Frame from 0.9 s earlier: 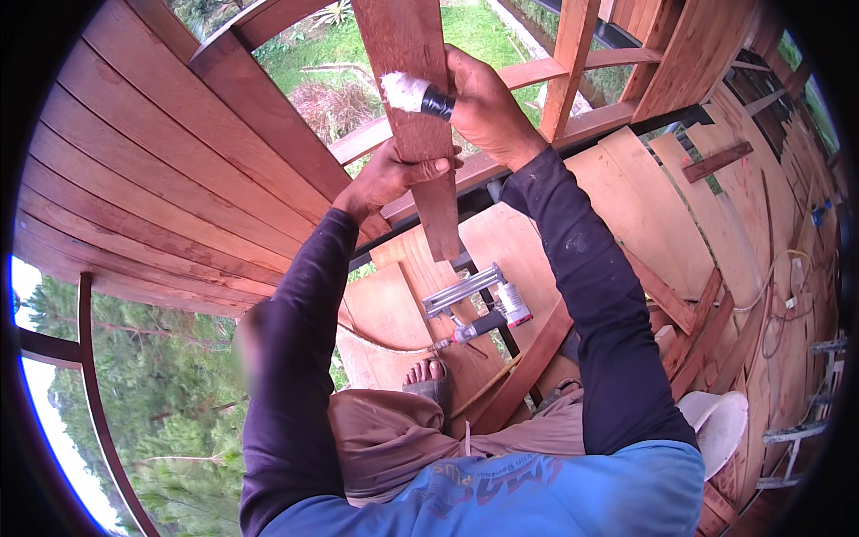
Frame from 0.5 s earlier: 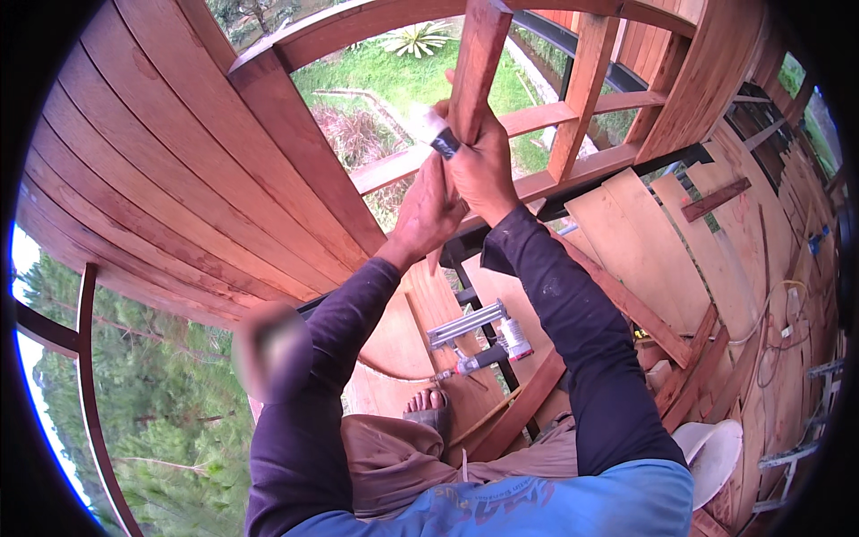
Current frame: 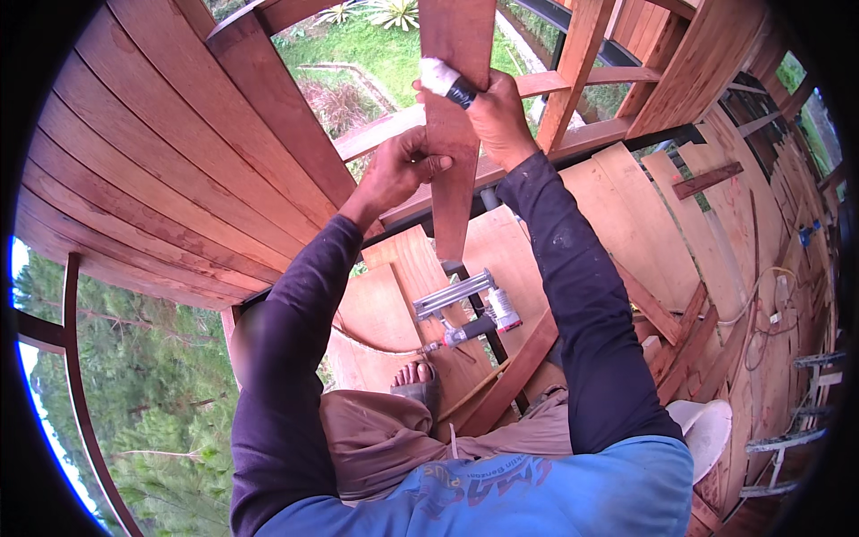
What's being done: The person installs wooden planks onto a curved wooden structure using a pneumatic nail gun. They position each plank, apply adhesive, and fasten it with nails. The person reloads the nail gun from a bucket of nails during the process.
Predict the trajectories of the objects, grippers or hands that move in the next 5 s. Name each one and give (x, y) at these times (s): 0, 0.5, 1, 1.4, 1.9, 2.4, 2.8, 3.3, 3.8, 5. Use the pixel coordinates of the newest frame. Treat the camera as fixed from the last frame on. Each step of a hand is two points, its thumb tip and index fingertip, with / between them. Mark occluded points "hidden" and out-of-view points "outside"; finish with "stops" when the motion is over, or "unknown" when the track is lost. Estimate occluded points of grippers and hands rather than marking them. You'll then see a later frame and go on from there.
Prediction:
reddish-brown wooden plank: (454, 110) (401, 83) (357, 85) (343, 77) (335, 75) (329, 75) (327, 75) (333, 95) (335, 93) (326, 81)
left hand: (450, 160)/(447, 152) (405, 152)/(403, 144) (371, 134)/(371, 132) (349, 124)/(345, 113) (336, 129)/(286, 80) (341, 129)/(301, 84) (333, 131)/(301, 82) stops
right hand: (434, 73)/(427, 63) (374, 90)/(407, 55) (366, 83)/(367, 72) (332, 79)/(338, 78) (323, 79)/(329, 71) (317, 80)/(322, 72) (318, 82)/(322, 73) (311, 83)/(316, 69) (318, 88)/(326, 74) (311, 83)/(316, 73)

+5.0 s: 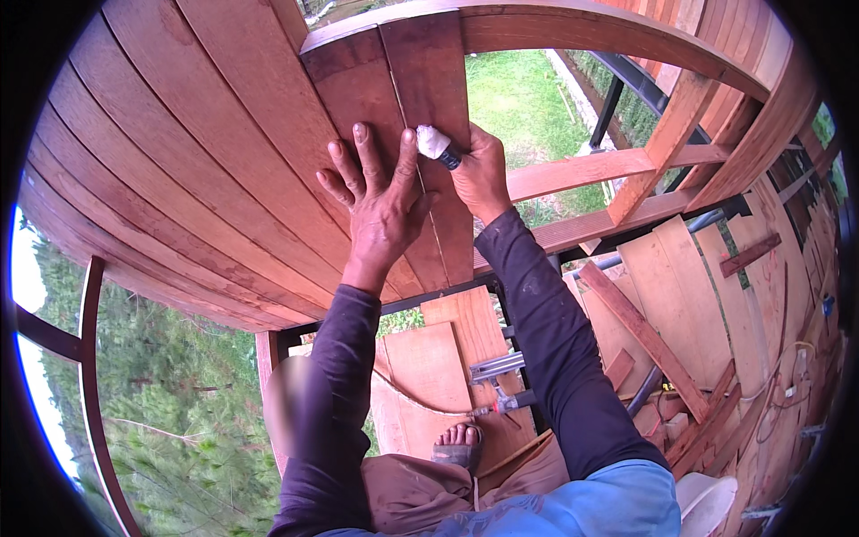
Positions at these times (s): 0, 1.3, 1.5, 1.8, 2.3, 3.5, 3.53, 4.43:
reddish-brown wooden plank: (439, 137) (449, 153) (450, 148) (441, 142) (440, 142) (446, 165) (448, 166) (445, 157)
left hand: (434, 194)/(411, 133) (446, 204)/(431, 184) (430, 198)/(403, 154) (429, 193)/(395, 133) unknown
right hand: (423, 138)/(425, 123) (439, 144)/(446, 135) (436, 133)/(446, 124) (433, 125)/(438, 117) (432, 123)/(436, 113) (428, 117)/(438, 122) (428, 118)/(441, 125) (428, 113)/(432, 113)

